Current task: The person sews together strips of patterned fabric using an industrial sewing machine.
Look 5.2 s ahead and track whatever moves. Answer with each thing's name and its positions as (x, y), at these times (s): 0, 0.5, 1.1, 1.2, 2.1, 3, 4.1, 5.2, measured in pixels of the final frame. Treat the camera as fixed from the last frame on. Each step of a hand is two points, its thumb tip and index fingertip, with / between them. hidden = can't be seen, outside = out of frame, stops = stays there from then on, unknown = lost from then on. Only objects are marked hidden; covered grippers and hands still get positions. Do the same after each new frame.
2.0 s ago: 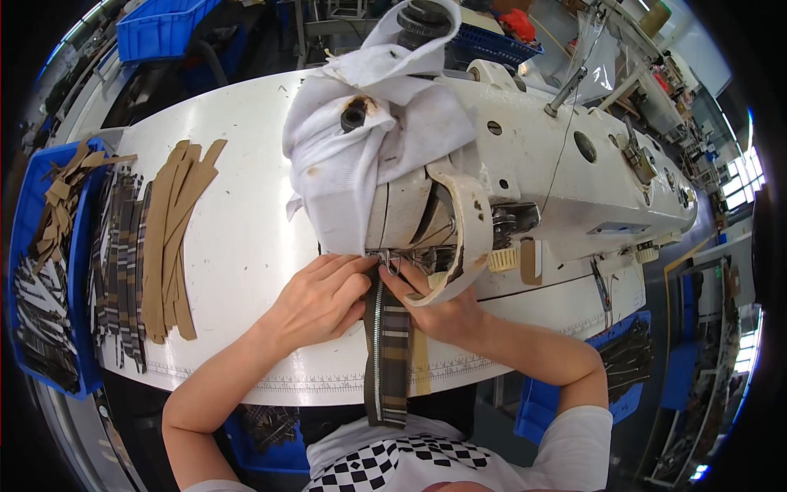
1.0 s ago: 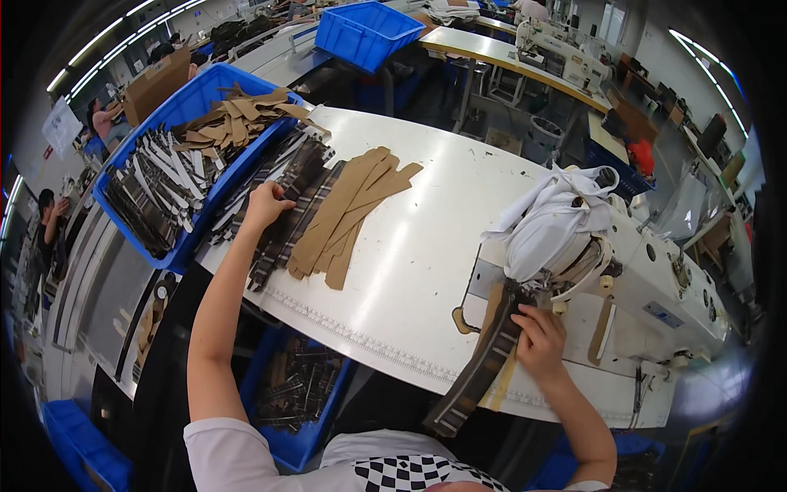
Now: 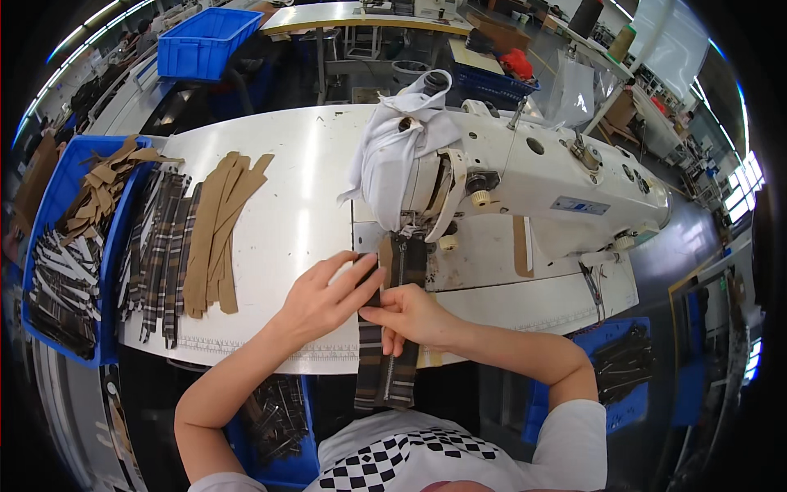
zipper with striped fabric edging: (403, 335) (404, 329) (402, 327) (401, 328) (405, 327) (411, 322) (417, 305) (413, 304)
tan fabric strip: (385, 268) hidden hidden hidden (388, 349) (394, 343) (396, 331) hidden
dark striped fabric strip: (370, 335) (379, 333) (375, 336) (373, 339) (375, 329) (384, 326) (384, 304) (392, 305)
left hand: (358, 285)/(379, 271) (373, 280)/(393, 260) (372, 286)/(392, 260) (364, 295)/(384, 267) (375, 276)/(390, 256) (376, 280)/(391, 263) (402, 372)/(423, 373) (392, 389)/(398, 382)
right hand: (361, 309)/(367, 327) (403, 294)/(404, 265) (403, 297)/(408, 272) (403, 298)/(410, 274) (409, 296)/(410, 278) (425, 278)/(423, 266) (430, 386)/(420, 380) (421, 393)/(415, 386)

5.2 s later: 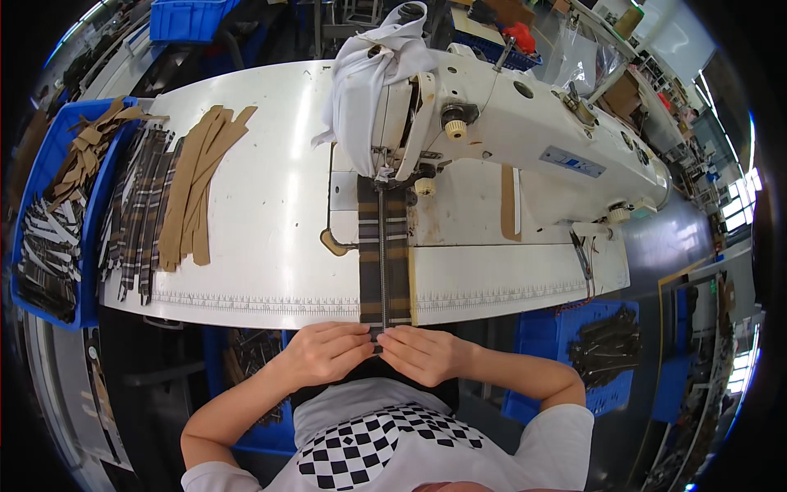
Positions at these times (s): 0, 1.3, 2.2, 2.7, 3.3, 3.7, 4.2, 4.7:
zipper with striped fabric edging: (391, 261) (390, 231) (376, 222) (379, 214) (318, 204) (262, 196) (177, 186) (188, 379)
dark striped fabric strip: (369, 261) (372, 229) (368, 218) (370, 210) hidden hidden hidden hidden
left hand: (365, 351)/(371, 344) (362, 235)/(369, 218) (351, 223)/(359, 213) (354, 219)/(365, 210) (350, 212)/(357, 204) (379, 108)/(371, 96) (179, 145)/(202, 135) (112, 311)/(114, 298)
right hand: (396, 357)/(390, 349) (393, 293)/(386, 283) (396, 222)/(388, 215) (401, 220)/(389, 209) (412, 223)/(391, 205) (422, 231)/(412, 226) (428, 223)/(420, 226) (424, 216)/(418, 219)

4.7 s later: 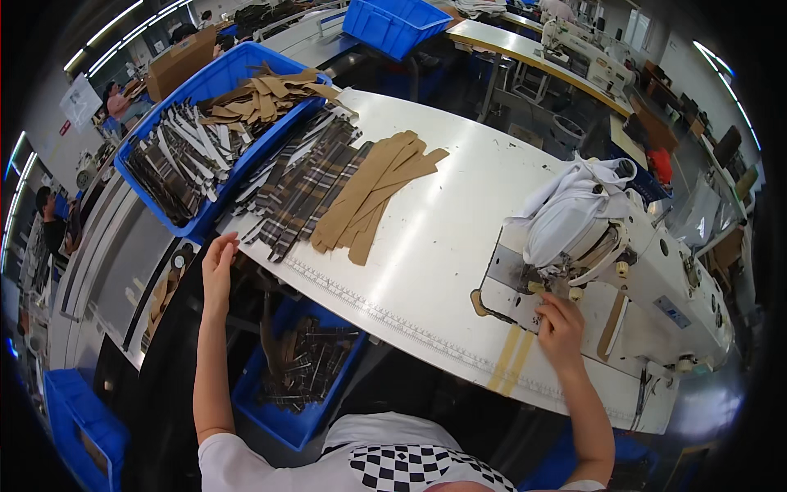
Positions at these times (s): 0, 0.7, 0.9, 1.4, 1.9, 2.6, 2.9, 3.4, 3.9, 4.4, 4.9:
tan fabric strip: hidden (368, 180) (379, 180) (477, 365) (488, 348) (469, 340) (471, 346) (496, 339) (496, 339) (496, 339) (492, 333)
dark olive zipper: hidden hidden hidden hidden hidden hidden hidden outside (535, 355) (501, 350) (499, 344)
left hand: (234, 242)/(242, 233) (361, 197)/(353, 198) (371, 197)/(374, 192) (503, 269)/(509, 259) (493, 271)/(505, 267) (480, 284)/(495, 272) (487, 283)/(503, 275) (495, 297)/(509, 296) (510, 388)/(522, 390) (465, 415)/(455, 398) (498, 307)/(510, 295)
right hand: (549, 312)/(544, 312) (549, 316)/(545, 315) (541, 322)/(535, 316) (491, 343)/(503, 314) (495, 335)/(510, 302) (520, 338)/(542, 316) outside outside (558, 346)/(558, 321) (528, 318)/(527, 295) (517, 318)/(518, 297)

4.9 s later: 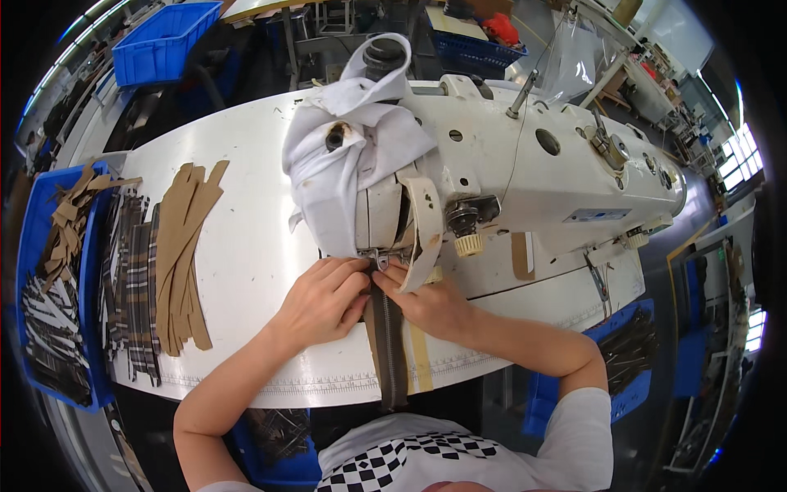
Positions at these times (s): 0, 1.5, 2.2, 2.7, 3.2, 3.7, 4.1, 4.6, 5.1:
tan fabric strip: (371, 335) (377, 328) (377, 328) (377, 328) (377, 328) (374, 353) (375, 353) (379, 359) (404, 403)
dark olive zipper: (389, 337) (396, 321) (390, 338) (393, 339) (388, 339) (388, 341) (388, 339) (391, 336) (394, 328)
dark plaid fabric strip: hidden (132, 273) (120, 250) (371, 364) (361, 348) (357, 350) (357, 349) (364, 346) (370, 335)
left hand: (363, 299)/(365, 282) (143, 276)/(127, 264) (119, 250)/(118, 244) (344, 308)/(361, 283) (350, 293)/(370, 268) (350, 297)/(367, 276) (353, 291)/(369, 268) (350, 295)/(372, 273) (370, 311)/(384, 290)
right hand: (394, 293)/(380, 274) (411, 280)/(402, 282) (379, 315)/(373, 305) (374, 318)/(383, 319) (385, 308)/(386, 277) (389, 313)/(396, 295) (385, 310)/(390, 284) (387, 305)/(388, 278) (458, 238)/(451, 218)

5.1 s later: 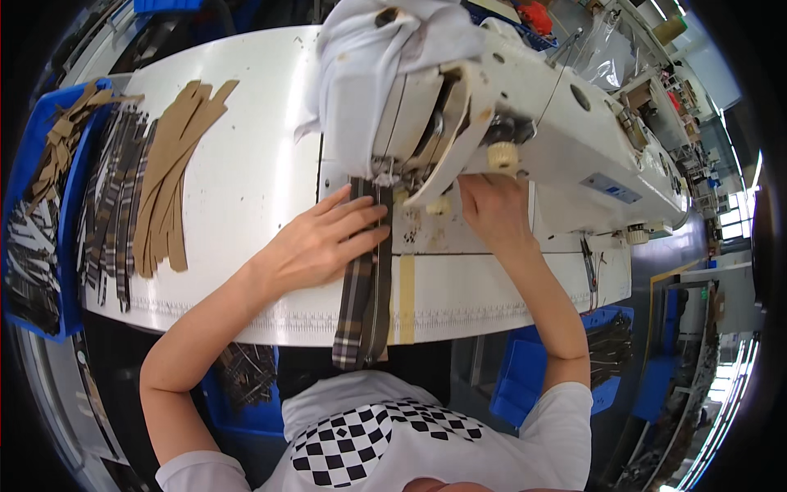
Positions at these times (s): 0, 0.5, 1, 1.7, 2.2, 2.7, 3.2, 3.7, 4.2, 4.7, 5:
tan fabric strip: (382, 355) (362, 285) (365, 297) hidden hidden hidden hidden hidden hidden hidden hidden
dark olive zipper: (382, 273) (377, 275) (384, 271) (383, 273) (384, 278) (384, 255) (384, 227) (374, 225) (373, 223) (373, 206) (375, 207)
dark plaid fabric strip: (357, 277) (349, 272) (349, 272) (365, 275) (366, 281) (366, 257) (366, 232) (363, 237) (366, 219) (365, 201) (366, 203)
left hand: (359, 252)/(378, 230) (350, 351)/(342, 357) (371, 346)/(391, 354) (359, 365)/(371, 353) (361, 246)/(365, 229) (358, 240)/(366, 222) (359, 239)/(366, 219) (351, 237)/(364, 220) (348, 228)/(358, 215) stops
right hand: (461, 193)/(458, 171) (378, 362)/(370, 355) (400, 365)/(388, 357) (393, 368)/(394, 363) (395, 374)/(388, 362) (389, 352)/(382, 334) (392, 309)/(380, 291) (393, 262)/(383, 246) (395, 235)/(401, 222) (398, 225)/(384, 212) (397, 223)/(386, 211)

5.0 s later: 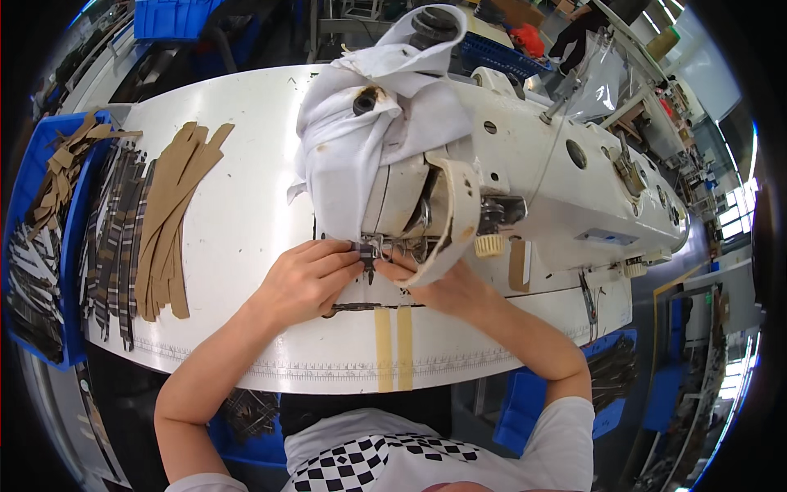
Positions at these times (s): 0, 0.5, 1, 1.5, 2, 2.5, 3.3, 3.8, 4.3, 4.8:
dark olive zipper: (371, 258) (374, 296) (378, 338) (382, 383) (405, 333) (401, 336) (409, 343) (371, 339) (363, 335) (378, 330)
dark plaid fabric strip: (363, 253) (374, 287) (388, 325) (402, 365) (427, 324) (423, 328) (429, 350) (391, 341) (383, 338) (401, 324)
tan fabric strip: hidden hidden hidden hidden (163, 214) (281, 308) (363, 349) (355, 341) (350, 336) (361, 330)
left hand: (342, 278)/(359, 265) (334, 265)/(352, 251) (336, 130)/(340, 119) (363, 369)/(384, 367) (170, 208)/(170, 197) (292, 265)/(301, 233) (359, 301)/(367, 261) (351, 295)/(359, 266) (348, 293)/(356, 269) (130, 230)/(126, 228)
right hand: (394, 273)/(382, 262) (404, 257)/(394, 243) (426, 277)/(409, 274) (334, 325)/(302, 291) (411, 311)/(404, 292) (411, 310)/(402, 287) (428, 346)/(409, 304) (396, 301)/(381, 278) (394, 293)/(377, 272) (425, 270)/(401, 265)

